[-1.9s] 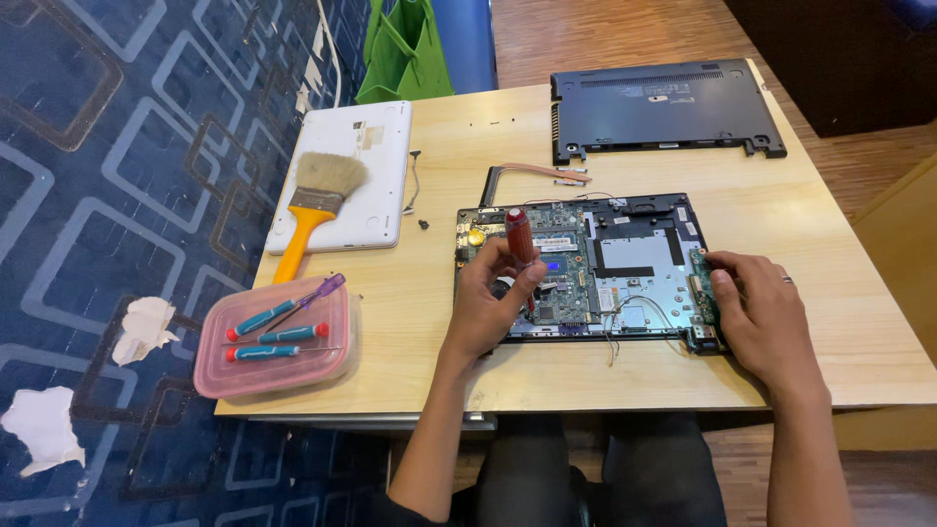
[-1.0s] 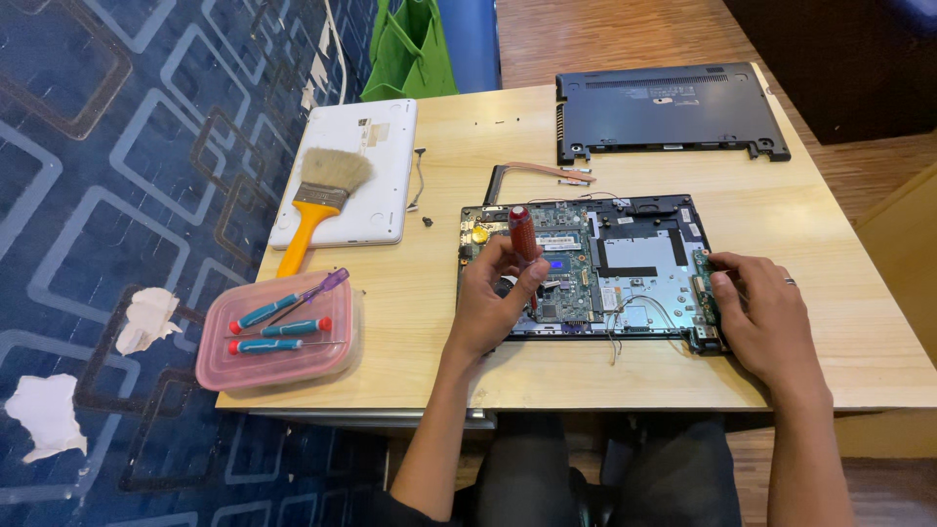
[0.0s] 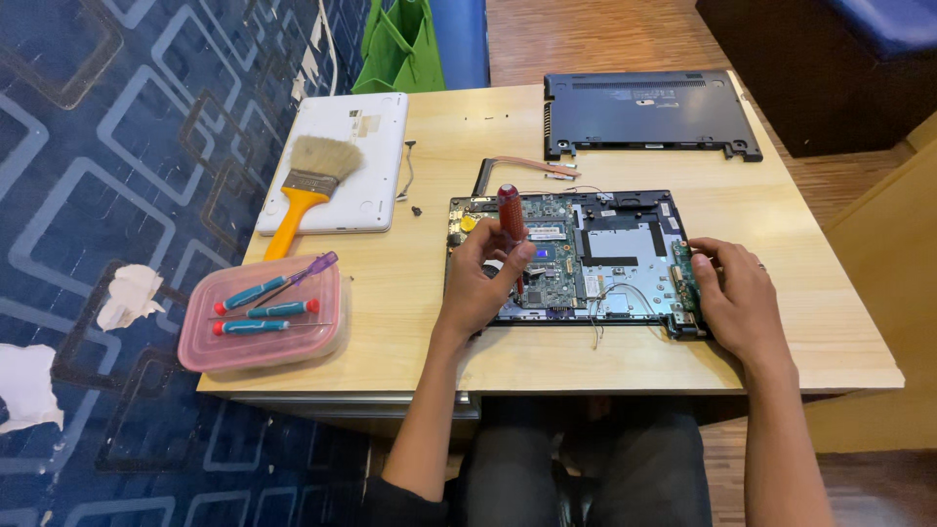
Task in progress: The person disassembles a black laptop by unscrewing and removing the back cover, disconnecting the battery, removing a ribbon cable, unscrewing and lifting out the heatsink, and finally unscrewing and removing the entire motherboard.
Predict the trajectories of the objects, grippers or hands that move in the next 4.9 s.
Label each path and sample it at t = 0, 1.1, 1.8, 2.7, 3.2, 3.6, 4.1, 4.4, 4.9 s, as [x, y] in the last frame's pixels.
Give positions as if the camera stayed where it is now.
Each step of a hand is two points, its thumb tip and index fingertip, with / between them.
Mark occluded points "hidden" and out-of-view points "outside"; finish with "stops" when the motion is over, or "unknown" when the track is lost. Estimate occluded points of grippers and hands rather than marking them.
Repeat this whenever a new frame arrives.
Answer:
red-handled screwdriver: [514, 231] [533, 237] [539, 236] [627, 265] [755, 197] [785, 221] [795, 263] [809, 280] [788, 298]
left hand: [530, 247]/[524, 237] [553, 270]/[535, 252] [535, 271]/[533, 238] [544, 307]/[545, 292] [528, 274]/[520, 281] [529, 267]/[519, 280] [455, 281]/[457, 289] [430, 296]/[437, 305] [426, 314]/[425, 313]
right hand: [701, 259]/[691, 245] [516, 242]/[533, 217] [520, 243]/[537, 192] [675, 251]/[691, 239] [810, 183]/[830, 190] [831, 222]/[847, 223] [820, 283]/[834, 279] [838, 301]/[850, 296] [809, 314]/[810, 314]

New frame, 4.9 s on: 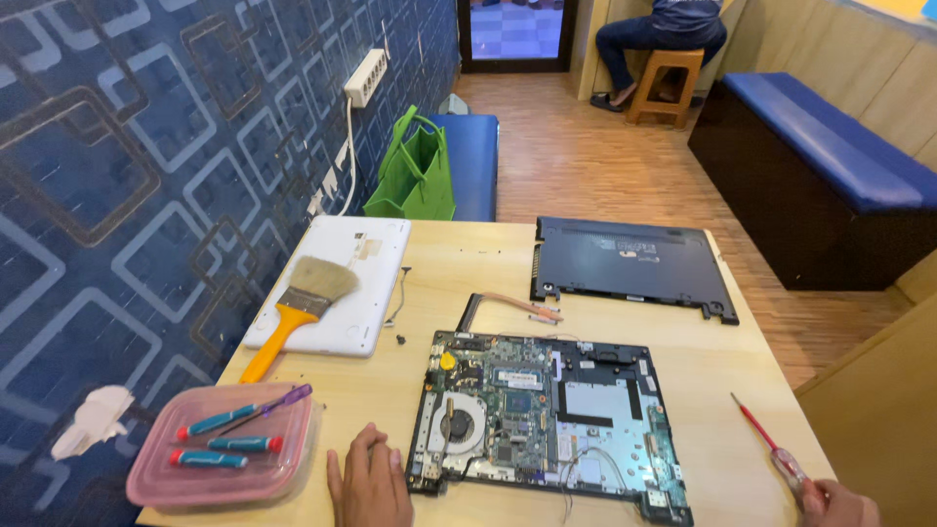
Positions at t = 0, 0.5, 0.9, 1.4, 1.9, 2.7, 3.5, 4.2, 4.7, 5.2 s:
red-handled screwdriver: [783, 460] [782, 449] [687, 341] [679, 353] [674, 357] [674, 358] [672, 358] [675, 354] [705, 338] [593, 336]
left hand: [393, 458]/[395, 454] [399, 451]/[401, 451] [418, 345]/[408, 369] [429, 360]/[422, 363] [432, 365]/[428, 370] [396, 361]/[392, 358] [383, 350]/[388, 342] [434, 373]/[435, 368] [440, 373]/[442, 370] [436, 364]/[435, 356]
right hand: [807, 483]/[809, 481] [787, 485]/[804, 472] [686, 367]/[705, 363] [676, 379]/[697, 359] [676, 383]/[695, 364] [681, 384]/[697, 367] [682, 385]/[694, 368] [691, 377]/[694, 361] [734, 301]/[721, 296] [597, 320]/[596, 287]

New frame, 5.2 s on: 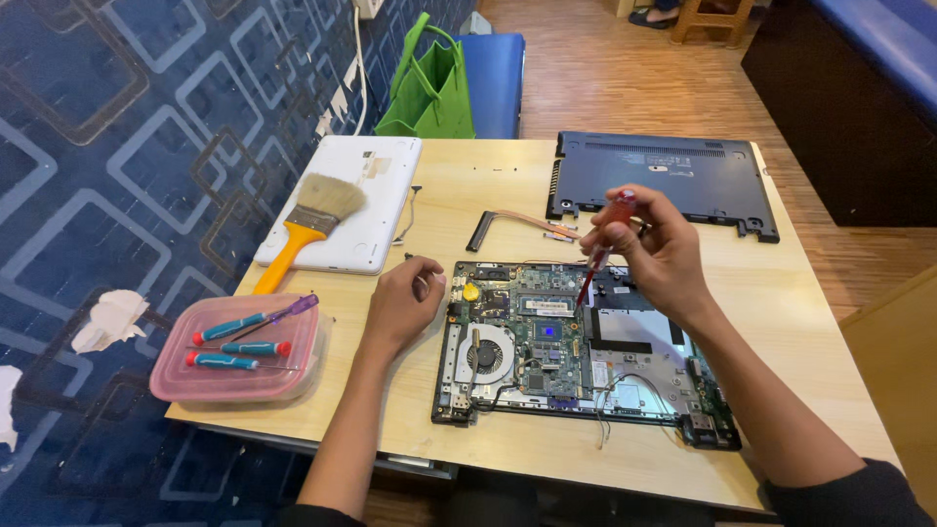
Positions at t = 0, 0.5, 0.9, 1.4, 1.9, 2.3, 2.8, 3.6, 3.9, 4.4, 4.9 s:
red-handled screwdriver: [603, 246] [609, 249] [602, 250] [600, 252] [594, 256] [592, 256] [602, 270] [603, 260] [599, 263] [597, 268] [592, 269]
left hand: [440, 282]/[440, 274] [589, 291]/[594, 287] [588, 294]/[588, 290] [584, 296]/[582, 292] [580, 302]/[579, 298] [578, 303]/[575, 295] [555, 289]/[556, 255] stops
right hand: [609, 227]/[611, 192] [628, 223]/[615, 194] [612, 234]/[599, 202] [609, 238]/[596, 203] [600, 248]/[585, 216] [592, 253]/[582, 221] [588, 249]/[589, 247] [596, 255]/[603, 197] [606, 250]/[592, 208] [582, 262]/[580, 203] [587, 256]/[589, 221]

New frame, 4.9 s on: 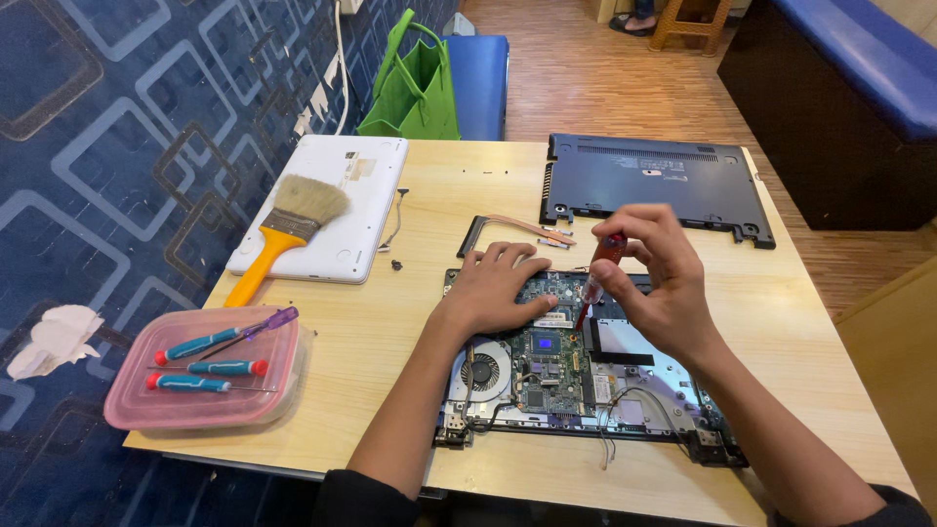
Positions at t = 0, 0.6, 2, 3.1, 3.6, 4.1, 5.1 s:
right hand: [592, 266]/[594, 228] [594, 274]/[600, 243] [610, 258]/[607, 219] [591, 267]/[618, 230] [612, 270]/[615, 231] [635, 264]/[619, 235] [591, 264]/[604, 240]

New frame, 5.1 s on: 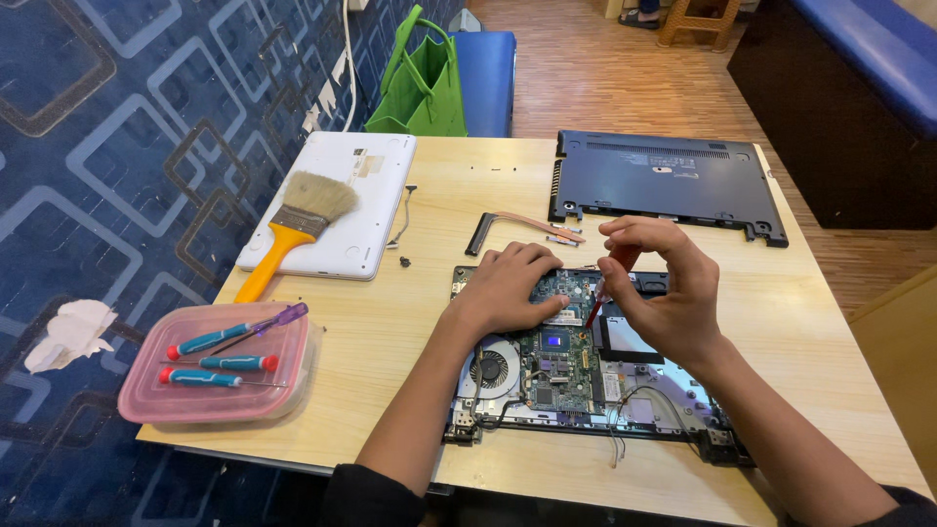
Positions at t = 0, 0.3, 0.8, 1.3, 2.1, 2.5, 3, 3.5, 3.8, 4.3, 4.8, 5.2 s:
red-handled screwdriver: [609, 281] [613, 281] [610, 278] [615, 281] [613, 279] [614, 278] [615, 280] [625, 285] [619, 278] [612, 277] [647, 254] [648, 252]
left hand: [561, 301]/[561, 269] [561, 301]/[561, 269] [562, 302]/[560, 270] [563, 302]/[561, 268] [561, 303]/[558, 271] [560, 303]/[559, 268] [576, 336]/[581, 327] [581, 340]/[580, 334] [583, 340]/[578, 332] [581, 337]/[581, 332] [584, 339]/[575, 334] [590, 335]/[570, 330]
right hand: [603, 260]/[616, 236] [628, 261]/[614, 241] [628, 256]/[610, 225] [625, 265]/[612, 230] [598, 262]/[625, 227] [629, 261]/[625, 222] [627, 255]/[628, 225] [628, 256]/[628, 200] [595, 269]/[627, 204] [615, 263]/[633, 212] [656, 234]/[686, 196] [652, 236]/[682, 196]

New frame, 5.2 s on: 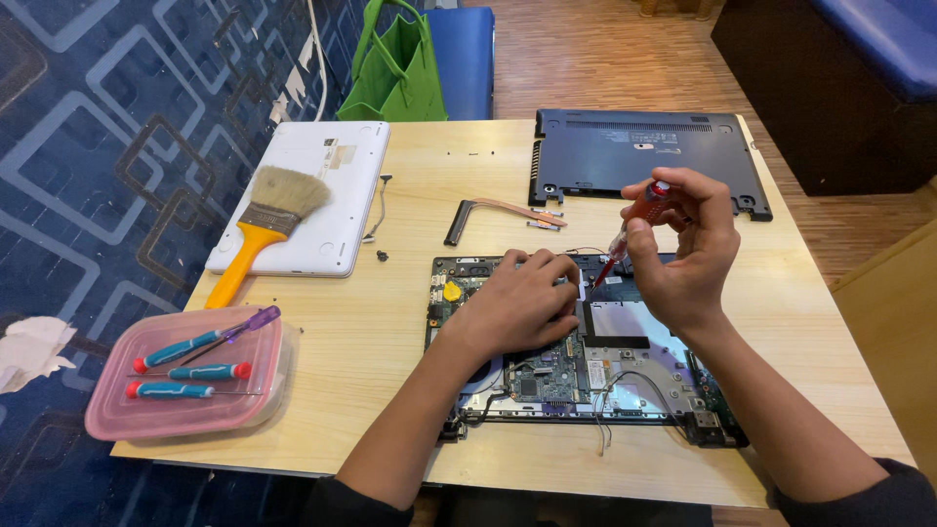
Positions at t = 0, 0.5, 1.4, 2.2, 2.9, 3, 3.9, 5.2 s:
red-handled screwdriver: [627, 234] [629, 234] [633, 232] [628, 234] [630, 234] [631, 235] [628, 232] [616, 215]
left hand: [573, 321]/[554, 317] [568, 320]/[560, 316] [568, 325]/[556, 318] [570, 323]/[558, 320] [568, 323]/[557, 320] [568, 323]/[556, 315] [372, 242]/[374, 250] [514, 273]/[520, 265]
right hand: [631, 218]/[660, 175] [633, 215]/[661, 174] [627, 218]/[658, 177] [624, 219]/[652, 179] [623, 222]/[652, 179] [624, 222]/[654, 179] [624, 228]/[642, 192] [615, 214]/[664, 171]

